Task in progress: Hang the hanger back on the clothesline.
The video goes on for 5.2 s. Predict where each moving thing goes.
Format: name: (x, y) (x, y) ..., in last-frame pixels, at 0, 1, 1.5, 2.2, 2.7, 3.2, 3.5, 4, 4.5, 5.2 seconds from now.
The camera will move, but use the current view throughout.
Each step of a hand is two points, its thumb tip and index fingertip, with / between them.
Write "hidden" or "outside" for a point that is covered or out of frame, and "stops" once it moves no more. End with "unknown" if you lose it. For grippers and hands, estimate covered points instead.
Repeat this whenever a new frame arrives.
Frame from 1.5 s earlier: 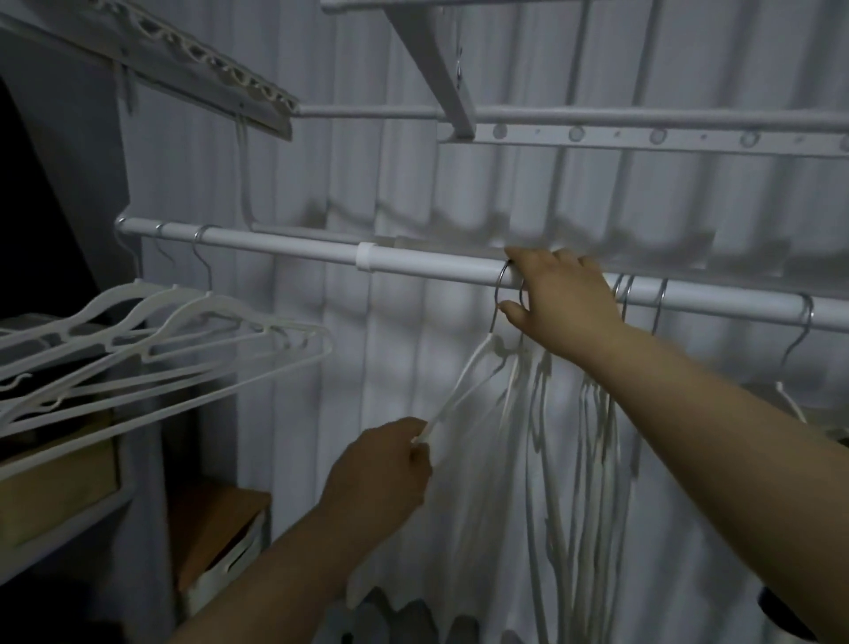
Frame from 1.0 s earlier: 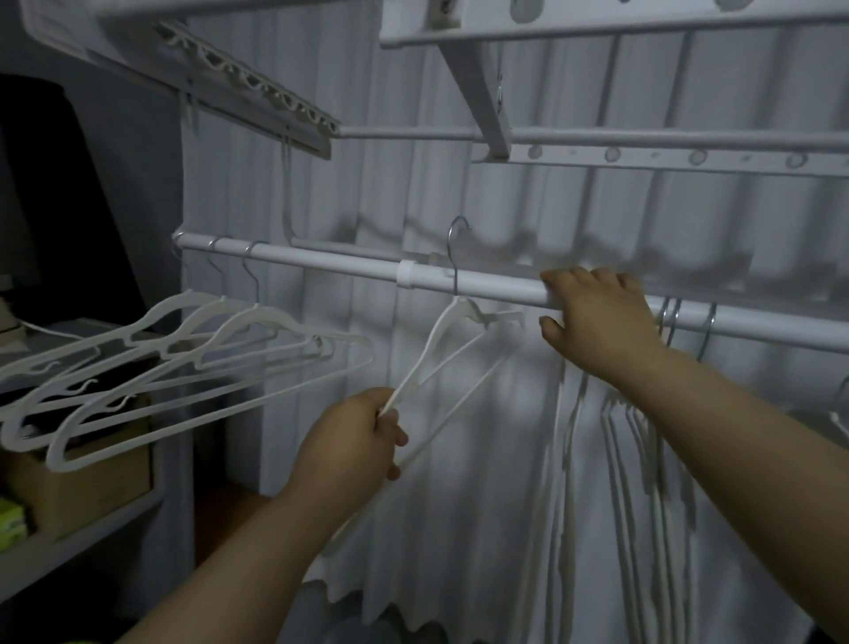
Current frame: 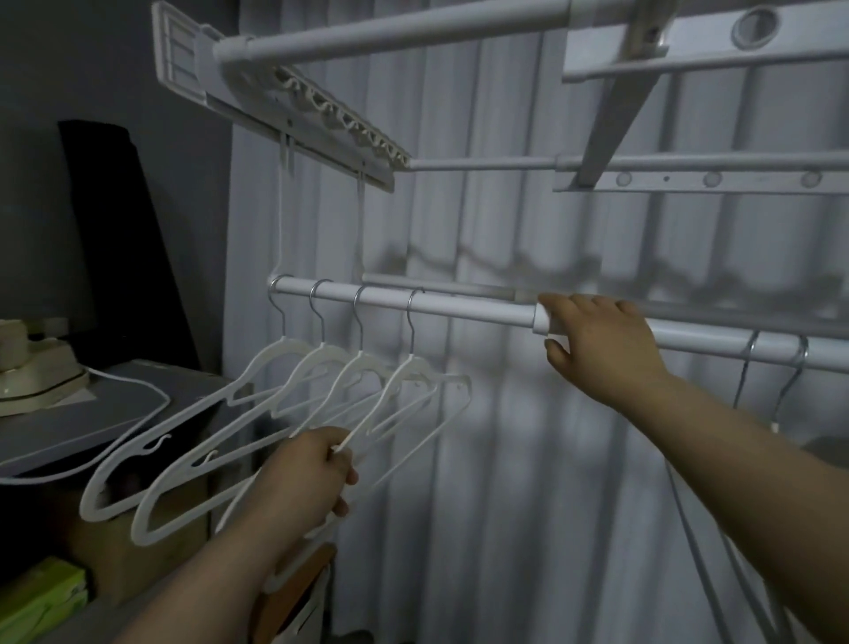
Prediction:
white plastic hanger: (385, 425) (381, 430) (371, 438) stops
white plastic hanger: hidden hidden hidden (701, 564) (548, 486) (439, 467) (433, 464) (452, 475) (445, 475) (453, 467)
left hand: (341, 446)/(361, 458) (347, 449)/(361, 452) (604, 491)/(618, 485) (740, 554)/(755, 529) (562, 496)/(569, 467) (431, 466)/(445, 441) (423, 464)/(436, 439) (444, 472)/(462, 452) (436, 473)/(462, 457) (440, 472)/(459, 441)
right hand: (551, 345)/(547, 302) (546, 336)/(544, 286) (711, 397)/(704, 349) (784, 375)/(796, 326) (686, 358)/(671, 327) (587, 340)/(578, 299) (584, 340)/(575, 302) (570, 344)/(562, 309) (473, 314)/(479, 297) (455, 318)/(478, 292)

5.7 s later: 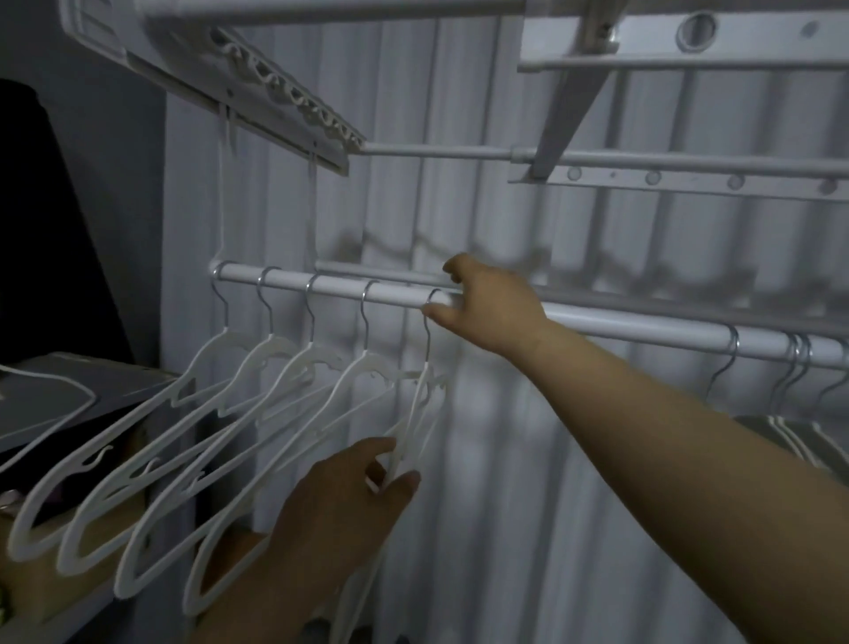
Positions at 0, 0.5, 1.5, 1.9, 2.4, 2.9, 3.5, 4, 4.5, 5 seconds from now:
white plastic hanger: hidden hidden (625, 478) (496, 463) (468, 464) (472, 471) (436, 472) stops
white plastic hanger: hidden hidden hidden hidden hidden hidden hidden (826, 584) (762, 532) (575, 491)
left hand: (414, 453)/(402, 420) (614, 485)/(643, 492) (677, 510)/(731, 494) (514, 480)/(550, 451) (474, 480)/(490, 440) (493, 479)/(477, 435) (771, 494)/(819, 496) outside/(795, 520) (753, 544)/(805, 585) (560, 505)/(574, 525)
right hand: (421, 303)/(442, 265) (726, 334)/(722, 304) (728, 349)/(707, 294) (594, 341)/(581, 295) (588, 342)/(580, 295) (595, 347)/(585, 292) (823, 350)/(795, 291) (845, 387)/(822, 330) (791, 371)/(774, 309) (696, 351)/(673, 319)

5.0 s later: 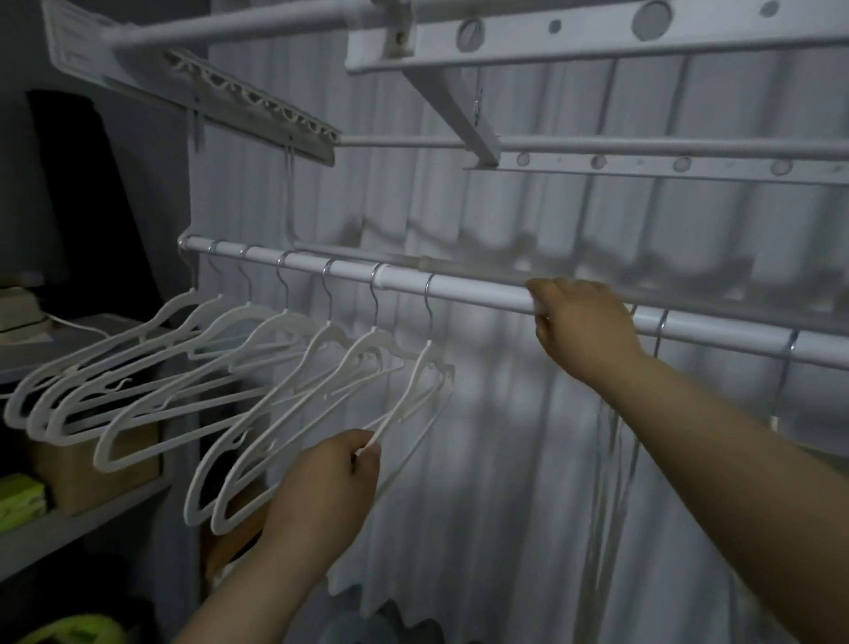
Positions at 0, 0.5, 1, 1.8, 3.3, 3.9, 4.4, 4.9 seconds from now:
white plastic hanger: (600, 491) (600, 491) (600, 491) (607, 507) (439, 438) (444, 455) stops
white plastic hanger: (613, 494) (613, 494) (613, 494) (613, 494) (613, 494) (613, 494) (559, 466) (493, 455)
left hand: (365, 427)/(381, 447) (355, 421)/(369, 426) (355, 416)/(348, 386) (625, 539)/(641, 554) (401, 454)/(412, 436) (685, 537)/(643, 494) (548, 481)/(540, 529) (475, 465)/(463, 519)
right hand: (542, 317)/(534, 289) (531, 312)/(524, 284) (520, 323)/(523, 277) (640, 349)/(654, 301) (625, 346)/(629, 286) (661, 352)/(673, 286) (667, 354)/(675, 288) (642, 349)/(650, 289)

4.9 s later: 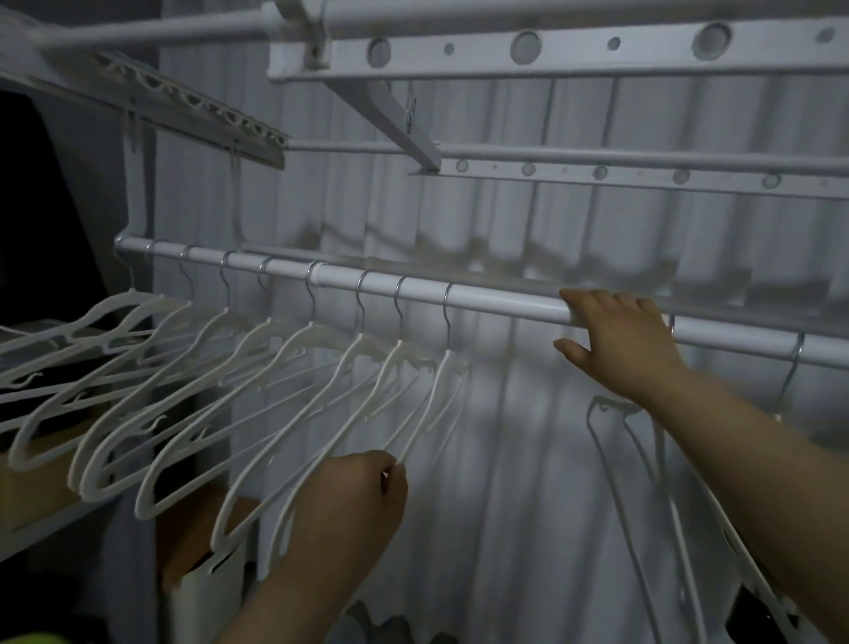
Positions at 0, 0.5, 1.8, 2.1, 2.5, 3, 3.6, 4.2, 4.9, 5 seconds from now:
white plastic hanger: (265, 405) (265, 405) (304, 402) (286, 399) (295, 402) stops
white plastic hanger: (316, 425) (316, 425) (316, 425) (316, 425) (316, 425) (343, 416) stops
white plastic hanger: (647, 498) (647, 498) (647, 498) (647, 498) (647, 498) (647, 498) (647, 498) (783, 538) (669, 516) (624, 500)
left hand: (399, 443)/(383, 489) (417, 429)/(399, 411) (261, 410)/(271, 422) (257, 399)/(265, 393) (342, 397)/(320, 352) (339, 404)/(330, 383) (462, 444)/(469, 441) (775, 506)/(684, 453) (660, 517)/(647, 466) (622, 505)/(605, 456)
right hand: (551, 337)/(559, 284) (534, 341)/(548, 294) (430, 309)/(449, 275) (428, 310)/(446, 275) (430, 310)/(449, 268) (442, 317)/(456, 268) (599, 328)/(620, 301) (753, 371)/(727, 318) (692, 360)/(689, 314) (665, 356)/(664, 309)

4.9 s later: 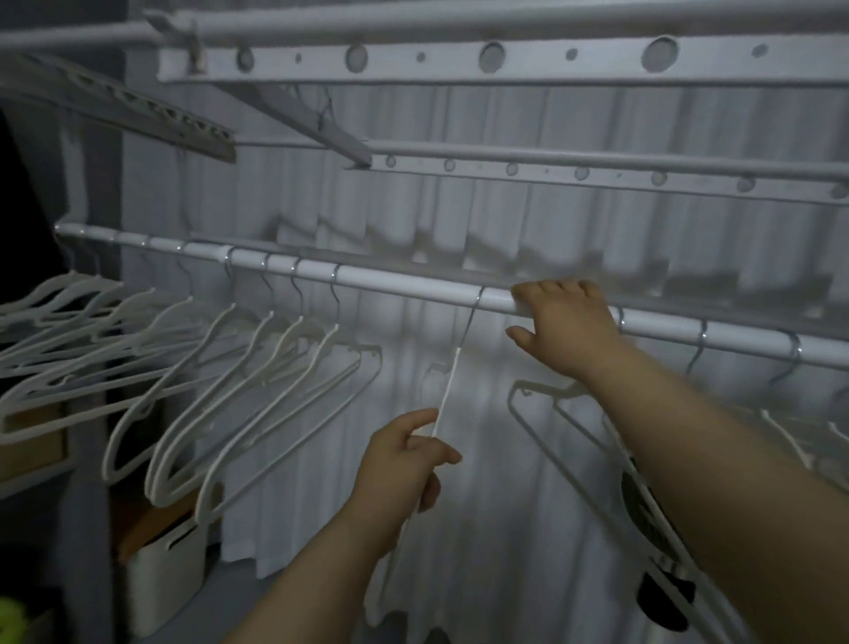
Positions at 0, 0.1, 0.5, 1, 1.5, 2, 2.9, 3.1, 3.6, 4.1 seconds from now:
white plastic hanger: (435, 445) (408, 434) (343, 415) (310, 413) (314, 415) (332, 419) (324, 419) stops
white plastic hanger: (610, 478) (610, 478) (610, 478) (610, 478) (610, 478) (610, 478) (610, 478) (598, 481) (603, 472) (516, 462)
left hand: (442, 450)/(447, 411) (414, 441)/(418, 405) (344, 417)/(353, 381) (305, 409)/(320, 373) (307, 410)/(320, 374) (323, 408)/(338, 379) (639, 420)/(599, 397) (669, 418)/(602, 389) (716, 447)/(624, 408) (545, 409)/(560, 432)
right hand: (504, 326)/(513, 288) (484, 323)/(494, 284) (439, 312)/(453, 274) (425, 310)/(441, 272) (433, 312)/(450, 275) (446, 313)/(461, 274) (615, 338)/(620, 296) (622, 330)/(618, 302) (629, 329)/(619, 308) (582, 320)/(580, 290)

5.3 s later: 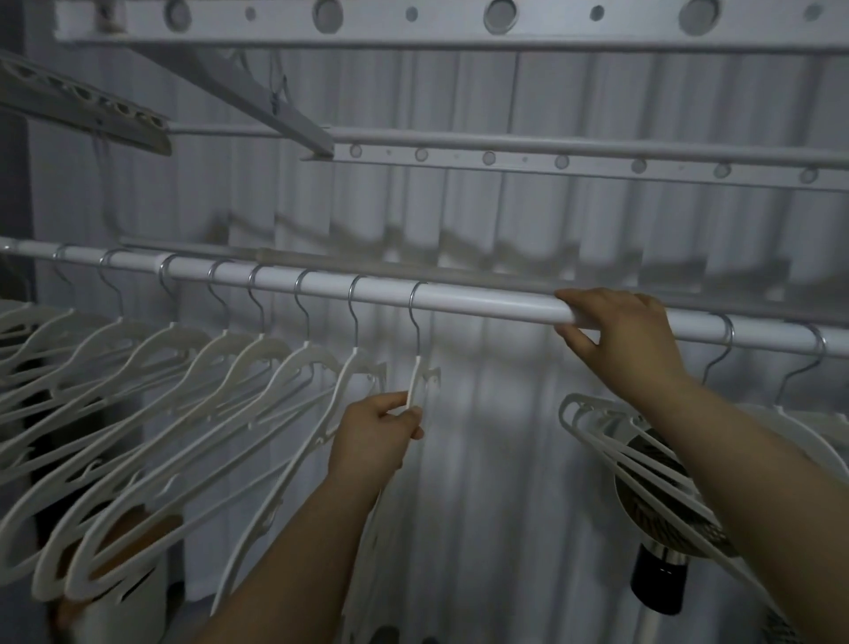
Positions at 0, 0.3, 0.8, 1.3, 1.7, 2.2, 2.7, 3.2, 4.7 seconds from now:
white plastic hanger: (398, 458) (386, 460) (352, 460) stops
white plastic hanger: (670, 485) (670, 485) (670, 485) (710, 511) (628, 500) (454, 487) (410, 474) (414, 473) (429, 461)
left hand: (411, 400)/(408, 388) (400, 398)/(400, 392) (556, 412)/(558, 399) outside/(781, 482) (766, 495)/(694, 444) (520, 445)/(515, 425) (442, 420)/(444, 423) (452, 434)/(415, 404) (441, 462)/(433, 400)
right hand: (559, 324)/(559, 299) (560, 320)/(558, 291) (709, 328)/(713, 288) (785, 373)/(762, 309) (794, 376)/(768, 315) (649, 339)/(645, 294) (586, 336)/(588, 290) (585, 339)/(592, 294) (593, 340)/(598, 289)

